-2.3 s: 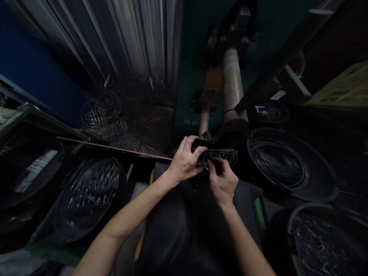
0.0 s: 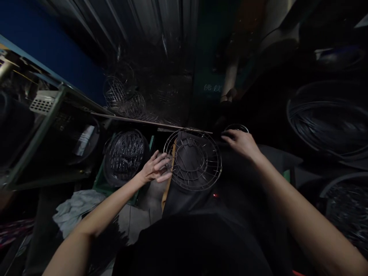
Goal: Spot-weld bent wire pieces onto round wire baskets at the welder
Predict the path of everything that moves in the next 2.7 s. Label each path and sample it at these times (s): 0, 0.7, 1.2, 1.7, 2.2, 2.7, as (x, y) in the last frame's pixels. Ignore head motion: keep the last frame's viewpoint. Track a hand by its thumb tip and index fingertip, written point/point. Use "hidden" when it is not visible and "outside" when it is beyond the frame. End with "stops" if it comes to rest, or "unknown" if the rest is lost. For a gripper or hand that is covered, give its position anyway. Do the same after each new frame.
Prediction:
round wire basket: (193, 159) (192, 159) (205, 160) (211, 164) (251, 170) (256, 155)
left hand: (165, 172)/(166, 171) (164, 168)/(160, 160) (167, 157)/(163, 154) (171, 150)/(168, 150) (197, 127)/(194, 132) (207, 114)/(202, 119)
right hand: (223, 138)/(221, 135) (213, 135)/(212, 134) unknown

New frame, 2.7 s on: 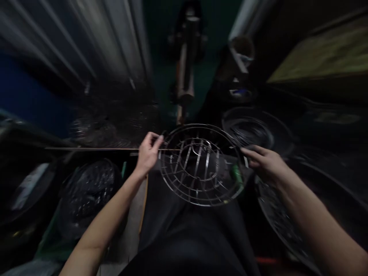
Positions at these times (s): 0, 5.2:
round wire basket: (201, 164) (211, 136)
left hand: (164, 138)/(162, 143) (173, 112)/(167, 111)
right hand: (240, 152)/(242, 153) (244, 130)/(248, 124)

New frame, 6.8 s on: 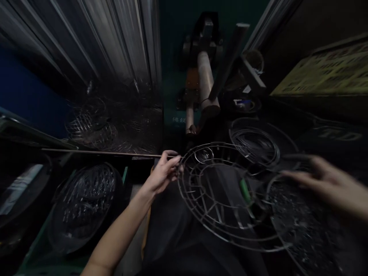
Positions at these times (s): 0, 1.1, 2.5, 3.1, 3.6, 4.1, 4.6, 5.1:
round wire basket: (233, 195) (187, 124) (182, 135) (180, 144) (183, 137) (184, 133) (184, 128) (179, 132)
left hand: (180, 155)/(176, 153) (157, 37)/(149, 52) (137, 129)/(127, 127) (143, 156)/(130, 151) (153, 131)/(137, 127) (156, 113)/(137, 113) (170, 93)/(148, 94) (147, 135)/(132, 132)
right hand: (264, 169)/(271, 164) (216, 129)/(218, 126) (214, 141)/(213, 134) (210, 137)/(208, 136) (206, 137)/(208, 139) (209, 135)/(210, 138) (208, 134)/(209, 137) (208, 127)/(209, 130)

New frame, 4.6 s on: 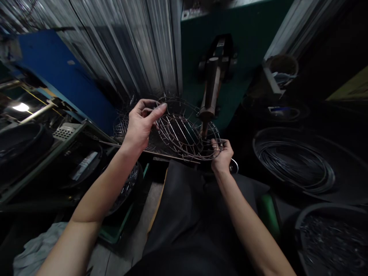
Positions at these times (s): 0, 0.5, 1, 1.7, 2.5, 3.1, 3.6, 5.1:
round wire basket: (185, 130) (181, 134) (181, 139) (180, 139) (179, 138) (177, 134) (169, 144) hidden
left hand: (165, 106)/(155, 107) (153, 132)/(146, 129) (149, 144)/(144, 143) (149, 143)/(146, 144) (149, 139)/(147, 140) (150, 134)/(145, 132) (175, 130)/(163, 123) (107, 179)/(111, 173)
right hand: (213, 139)/(216, 142) (213, 133)/(215, 136) (214, 133)/(217, 136) (210, 134)/(216, 135) (210, 135)/(218, 136) (243, 146)/(250, 140) (222, 157)/(218, 149) unknown

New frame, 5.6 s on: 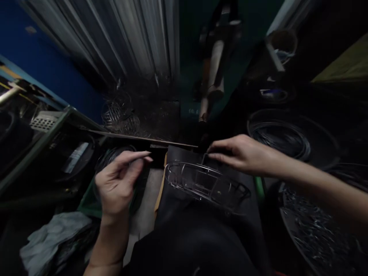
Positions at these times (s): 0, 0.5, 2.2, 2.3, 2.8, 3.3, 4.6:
round wire basket: (207, 186) (206, 183) (205, 173) (206, 178) (197, 169) (200, 170) (204, 168)
bundle of wire rings: (281, 141) (281, 141) (281, 141) (281, 141) (281, 141) (277, 134) (295, 129)
left hand: (144, 160)/(148, 154) (202, 180)/(208, 177) (180, 147)/(185, 140) (184, 154)/(186, 147) (187, 156)/(187, 152) (188, 154)/(187, 152) (191, 154)/(189, 153)
right hand: (209, 153)/(206, 156) (207, 165)/(203, 167) unknown

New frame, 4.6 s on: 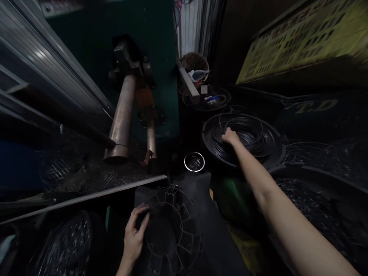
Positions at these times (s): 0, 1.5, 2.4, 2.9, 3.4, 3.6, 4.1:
round wire basket: (171, 228) (172, 236) (172, 232) (172, 236) (145, 272) (158, 244) (169, 231)
bundle of wire rings: (243, 136) (257, 152) (179, 100) (174, 102) (160, 117) hidden hidden
single large wire ring: hidden hidden hidden hidden (196, 219) (167, 231) (176, 228)
left hand: (149, 216)/(148, 211) (150, 220)/(152, 212) (148, 218)/(149, 212) (146, 216)/(147, 209) (103, 251)/(133, 224) (127, 238)/(130, 223) (139, 240)/(142, 222)
right hand: (221, 137)/(226, 133) (279, 96)/(261, 92) (199, 102)/(210, 75) (209, 99)/(207, 98) (195, 188)/(191, 175) (184, 197)/(182, 186) (194, 203)/(190, 191)

